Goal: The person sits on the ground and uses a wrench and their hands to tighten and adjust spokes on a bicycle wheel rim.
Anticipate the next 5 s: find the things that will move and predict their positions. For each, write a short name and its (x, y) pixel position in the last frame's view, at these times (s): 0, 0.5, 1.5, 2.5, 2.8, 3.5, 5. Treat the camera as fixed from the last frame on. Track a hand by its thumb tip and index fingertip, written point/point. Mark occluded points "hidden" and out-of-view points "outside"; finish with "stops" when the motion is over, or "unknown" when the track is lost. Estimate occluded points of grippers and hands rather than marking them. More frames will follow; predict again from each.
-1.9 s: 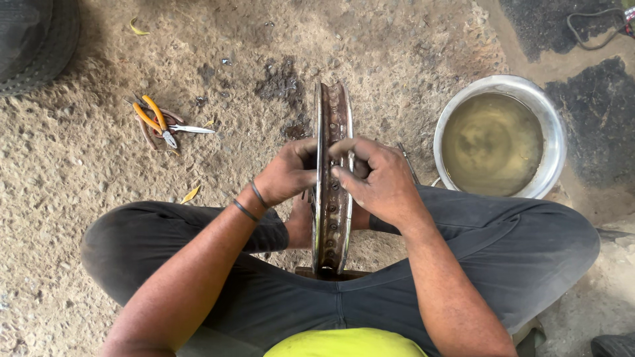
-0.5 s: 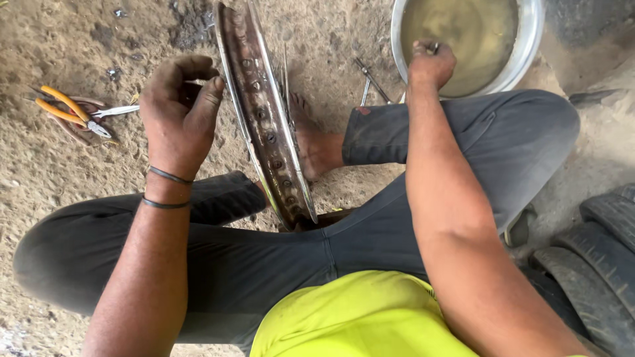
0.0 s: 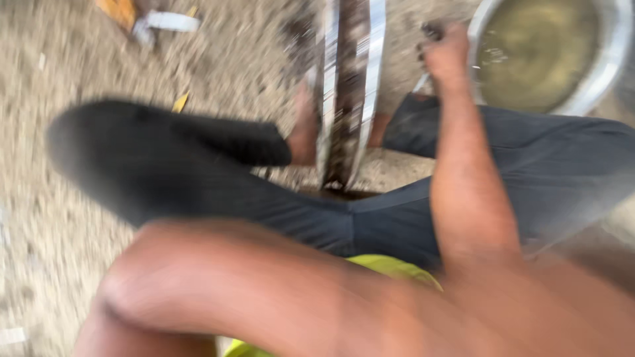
rusty spoked metal wheel rim: (347, 89) (347, 89) (354, 57) (357, 49) (358, 57) (354, 70) (345, 80)
small silver wrench: hidden (418, 73) (393, 81) (406, 18) hidden hidden (315, 102)
right hand: (421, 30)/(420, 14) (420, 71)/(406, 64) (393, 73)/(389, 70) (402, 29)/(375, 42) (372, 36)/(359, 48) (391, 42)/(363, 54) (392, 37)/(391, 18)

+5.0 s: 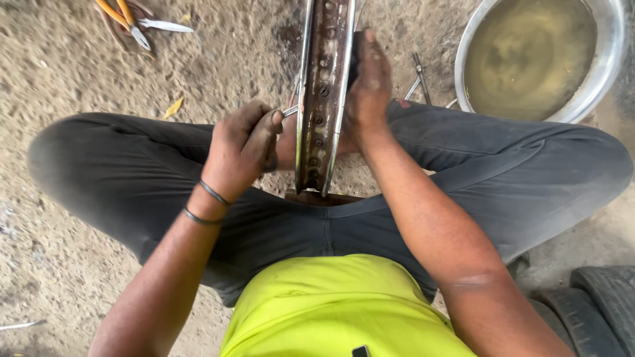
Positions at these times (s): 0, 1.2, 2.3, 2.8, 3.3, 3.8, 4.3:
rusty spoked metal wheel rim: (323, 89) (317, 81) (326, 78) (342, 62) (343, 58) (338, 61) (331, 65)
small silver wrench: (287, 113) hidden (345, 127) hidden hidden hidden hidden
left hand: (276, 115)/(273, 135) (318, 86)/(319, 104) (328, 84)/(332, 101) (376, 50)/(364, 64) (380, 41)/(379, 45) (373, 58)/(369, 69) (351, 75)/(352, 88)
right hand: (367, 49)/(368, 30) (352, 106)/(340, 95) (354, 112)/(356, 103) (427, 62)/(409, 55) (423, 45)/(420, 39) (386, 94)/(386, 78) (378, 90)/(380, 83)

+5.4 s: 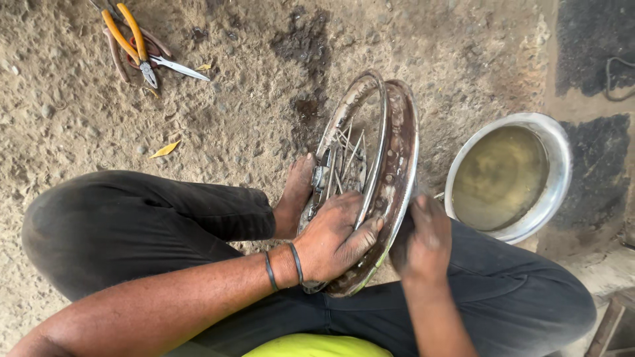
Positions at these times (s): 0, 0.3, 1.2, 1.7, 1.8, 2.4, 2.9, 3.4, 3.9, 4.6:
rusty spoked metal wheel rim: (365, 184) (363, 196) (359, 210) (357, 205) (368, 211) (376, 254) (367, 231) (366, 220) stops
small silver wrench: hidden hidden hidden hidden hidden hidden (378, 275) (374, 263) (385, 258) (401, 250)
left hand: (378, 226)/(380, 218) (376, 219)/(376, 213) (383, 232)/(376, 188) (355, 284)/(329, 241) (356, 293)/(340, 271) (319, 276)/(324, 266) (363, 241)/(356, 220) (366, 234)/(355, 231) (365, 230)/(360, 225) (366, 233)/(360, 233)
right hand: (407, 200)/(398, 194) (386, 171)/(376, 169) (371, 178)/(363, 165) (360, 185)/(363, 173) (358, 186)/(364, 172) (433, 248)/(417, 244) (378, 252)/(383, 224) (369, 243)/(362, 234) (372, 247)/(375, 243) (405, 257)/(398, 242)

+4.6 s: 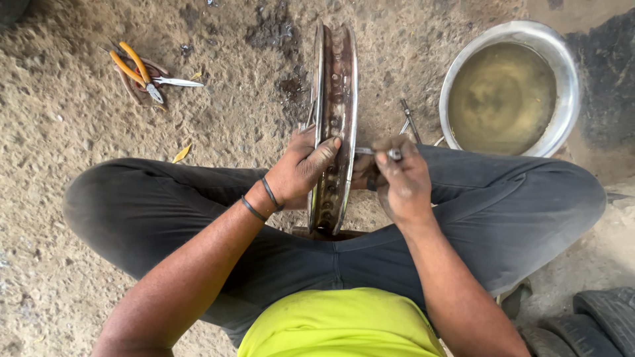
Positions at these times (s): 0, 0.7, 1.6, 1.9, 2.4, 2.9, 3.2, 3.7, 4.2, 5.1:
rusty spoked metal wheel rim: (332, 131) (338, 129) (344, 141) (344, 141) (338, 138) (333, 131) stops
small silver wrench: (377, 152) hidden hidden hidden hidden hidden (359, 165) (368, 156) (377, 146) (368, 123)
left hand: (338, 142)/(340, 152) (349, 147)/(336, 113) (306, 185)/(312, 171) (351, 168)/(346, 163) (341, 140)/(339, 136) (336, 140)/(341, 149) (338, 140)/(341, 156) (334, 137)/(335, 147) (337, 140)/(340, 154) (337, 143)/(339, 140)
right hand: (379, 155)/(375, 148) (339, 129)/(345, 117) (391, 142)/(377, 143) (415, 140)/(405, 125) (359, 157)/(348, 142) (361, 163)/(364, 155) (361, 174)/(359, 167) (364, 160)/(363, 160) (369, 150)/(371, 147) (368, 133)/(362, 130)

